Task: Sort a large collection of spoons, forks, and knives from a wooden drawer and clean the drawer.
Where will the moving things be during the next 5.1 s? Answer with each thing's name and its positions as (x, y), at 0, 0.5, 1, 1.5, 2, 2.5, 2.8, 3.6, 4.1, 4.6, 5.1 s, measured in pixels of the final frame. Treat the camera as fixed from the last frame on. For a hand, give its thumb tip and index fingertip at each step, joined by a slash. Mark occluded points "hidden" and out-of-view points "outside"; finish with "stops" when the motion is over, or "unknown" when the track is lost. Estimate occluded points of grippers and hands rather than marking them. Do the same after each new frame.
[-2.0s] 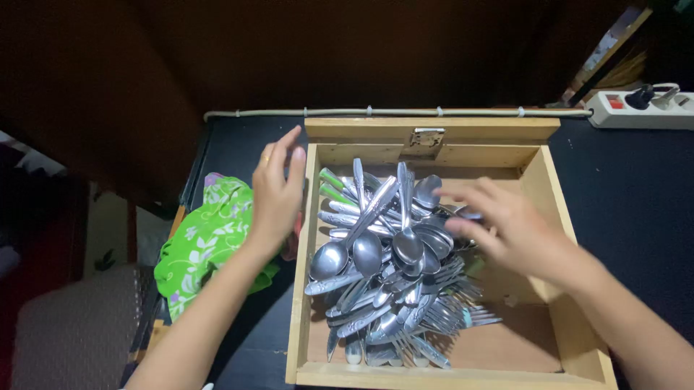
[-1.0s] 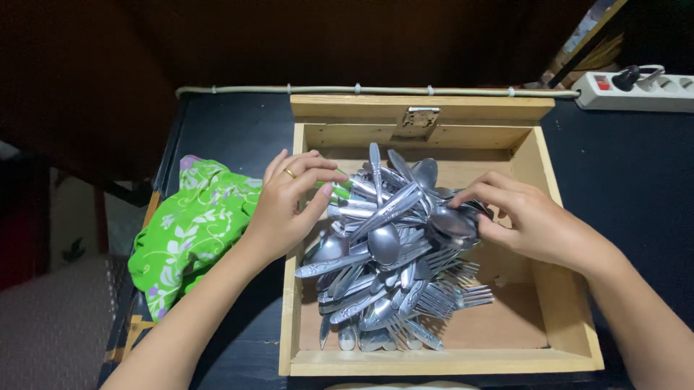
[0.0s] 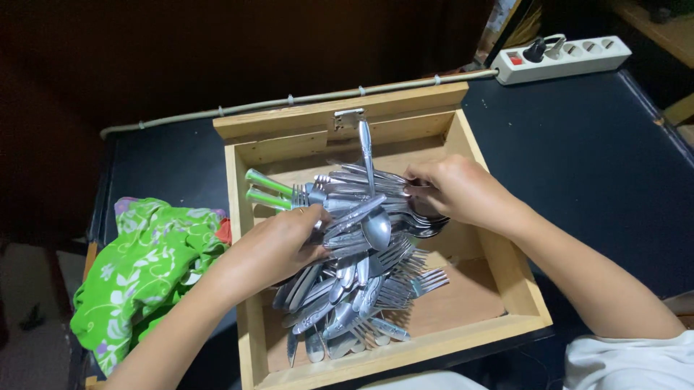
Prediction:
small bunch of steel spoons: (393, 186) (456, 141) (539, 156) (516, 175) (516, 175) (516, 175) (516, 175) (516, 175) (516, 175) hidden hidden
small bunch of steel forks: hidden hidden hidden hidden (360, 271) (395, 248) (400, 241) (547, 154) (529, 175) (522, 179) (522, 179)
left hand: (328, 251)/(322, 220) (345, 248)/(324, 219) (335, 246)/(318, 233) (334, 251)/(308, 239) (342, 251)/(323, 237) (334, 241)/(321, 235) (339, 243)/(326, 235) (337, 239)/(324, 231) (340, 238)/(324, 233) (342, 236)/(328, 228) (339, 234)/(325, 226)
right hand: (413, 194)/(410, 183) (509, 142)/(493, 140) (545, 173)/(553, 168) (512, 169)/(524, 128) (386, 258)/(385, 237) (445, 224)/(434, 212) (432, 225)/(427, 223) (605, 166)/(602, 162) (571, 182)/(571, 181) (424, 194)/(424, 181) (402, 196)/(406, 192)

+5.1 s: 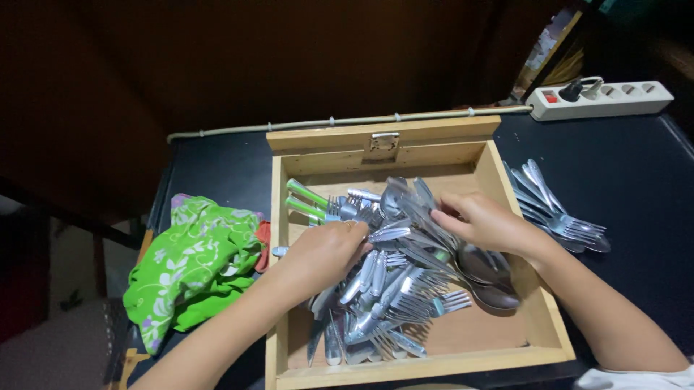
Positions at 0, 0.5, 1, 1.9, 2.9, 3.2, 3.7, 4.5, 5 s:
handful of steel spoons: (447, 230) (461, 202) (554, 174) (546, 207) (548, 217) (548, 217) hidden hidden hidden
few steel utensils: hidden hidden hidden hidden (557, 130) (566, 187) (547, 195) (547, 195) hidden
bunch of large steel spoons: hidden (464, 275) (464, 275) (464, 275) (464, 275) (464, 275) (464, 275) (459, 249) (609, 168)
left hand: (370, 250)/(358, 240) (370, 249)/(356, 242) (371, 249)/(356, 242) (366, 258)/(354, 249) (395, 225)/(383, 169) (358, 217)/(344, 183) (357, 253)/(338, 203) (356, 251)/(340, 199) (360, 248)/(345, 195)
right hand: (434, 220)/(437, 217) (450, 189)/(457, 186) (539, 138)/(535, 150) (528, 196)/(548, 177) (558, 158)/(543, 156) (561, 196)/(572, 193) (461, 213)/(459, 198) (429, 235)/(440, 226) (640, 106)/(603, 119)

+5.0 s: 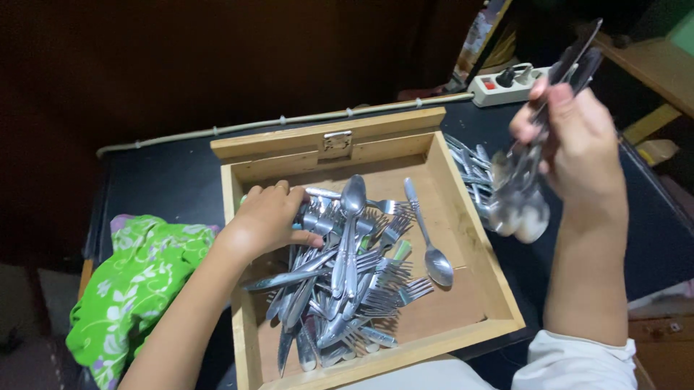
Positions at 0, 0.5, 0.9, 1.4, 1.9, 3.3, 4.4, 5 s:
bunch of large steel spoons: (539, 146) (499, 176) (496, 179) (498, 186) (498, 186) hidden hidden hidden
few patterned steel spoons: (349, 233) (349, 233) (349, 233) (348, 238) (344, 235) (526, 185) (526, 185) hidden
handful of steel forks: hidden hidden (304, 277) (304, 277) (304, 277) (304, 277) (304, 293) (392, 155)
left hand: (320, 248)/(300, 195) (321, 251)/(298, 195) (322, 248)/(297, 198) (310, 248)/(302, 204) (308, 248)/(302, 207) (318, 241)/(314, 203) (313, 202)/(316, 197) (315, 204)/(319, 198)
right hand: (559, 85)/(530, 100) (477, 150)/(487, 151) (477, 174)/(489, 160) (389, 198)/(345, 185) (383, 207)/(351, 197) (445, 183)/(443, 166) (324, 287)/(316, 283) (404, 178)/(393, 164)

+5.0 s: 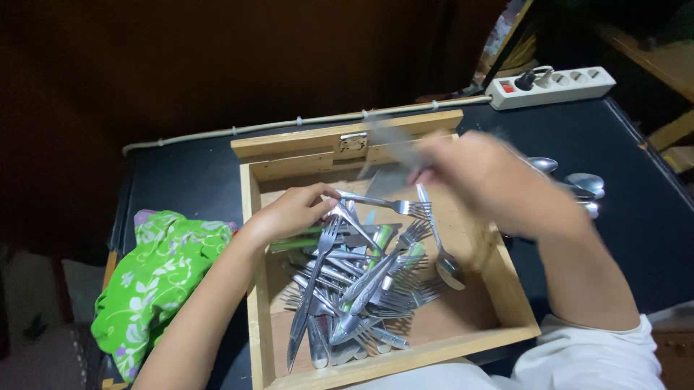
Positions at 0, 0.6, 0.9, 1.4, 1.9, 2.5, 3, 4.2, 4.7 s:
handful of steel forks: (418, 157) (551, 173) (550, 179) (550, 179) (550, 179) (550, 179) hidden hidden hidden
pair of steel forks: (382, 204) (382, 204) (382, 204) (365, 201) (355, 225) (393, 158) (547, 181) (541, 192) hidden
bunch of green-handled cutlery: (309, 241) (309, 241) (309, 241) (309, 241) (309, 241) (309, 241) (309, 241) (315, 250) (368, 198)
left hand: (335, 205)/(339, 200) (337, 203)/(340, 199) (336, 202)/(341, 199) (331, 192)/(325, 194) (293, 147)/(297, 155) (268, 139)/(279, 144) (281, 148)/(291, 153) (278, 146)/(287, 151) (270, 145)/(280, 149)
right hand: (428, 180)/(418, 166) (528, 164)/(542, 156) (532, 165)/(545, 158) (373, 201)/(378, 191) (344, 237)/(351, 222) (390, 143)/(388, 147) (533, 158)/(539, 160) (324, 267)/(324, 242) (363, 209)/(350, 189)

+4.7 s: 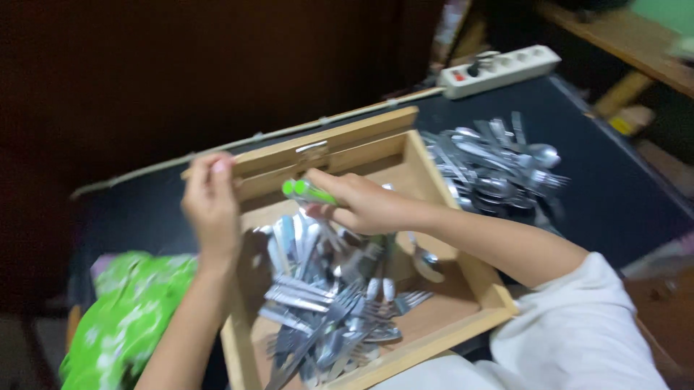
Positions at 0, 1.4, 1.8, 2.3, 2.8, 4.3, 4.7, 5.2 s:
bunch of green-handled cutlery: (331, 200) (504, 138) (501, 143) (501, 143) (501, 143) (501, 143) hidden hidden
loose bunch of patterned steel forks: (309, 303) (309, 303) (309, 303) (312, 305) (327, 292) (357, 236) (474, 114) (511, 136)
left hand: (220, 162)/(232, 164) (231, 164)/(242, 171) (234, 164)/(245, 168) (238, 167)/(249, 171) (242, 163)/(251, 168) stops
right hand: (328, 211)/(311, 194) (494, 149)/(503, 132) (402, 199)/(395, 174) (365, 332)/(315, 288) (359, 296)/(354, 283) (415, 242)/(413, 234) (501, 138)/(505, 131) (509, 152)/(515, 148)

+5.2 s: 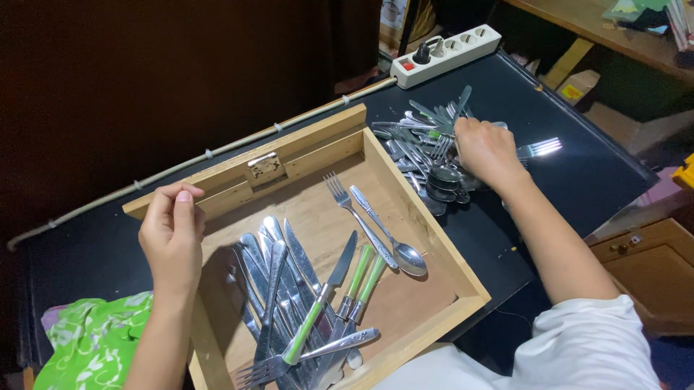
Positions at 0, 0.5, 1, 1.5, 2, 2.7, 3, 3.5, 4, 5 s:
loose bunch of patterned steel forks: (461, 125) (475, 136) (464, 142) (464, 142) hidden hidden hidden hidden hidden hidden
steel fork and spoon pair: (373, 225) (373, 225) (363, 229) (363, 219) (501, 84) (453, 140) hidden hidden hidden hidden
bunch of green-handled knives and fork: (342, 297) (342, 297) (342, 297) (342, 297) (342, 297) (323, 321) (342, 313) (479, 98) (469, 125) (469, 125)
left hand: (185, 192)/(198, 196) (186, 192)/(200, 195) (184, 199)/(196, 201) (189, 193)/(202, 196) (191, 194)/(203, 196) (191, 196)/(204, 201) (189, 195)/(201, 199) (200, 191)/(212, 195) stops
right hand: (461, 140)/(467, 136) (459, 153)/(475, 139) (358, 223)/(383, 221) (349, 205)/(361, 203) (494, 73)/(506, 68) (365, 313)/(301, 293) (355, 323)/(341, 306) (490, 115)/(479, 87) (477, 115)/(478, 89) (308, 310)/(249, 318)

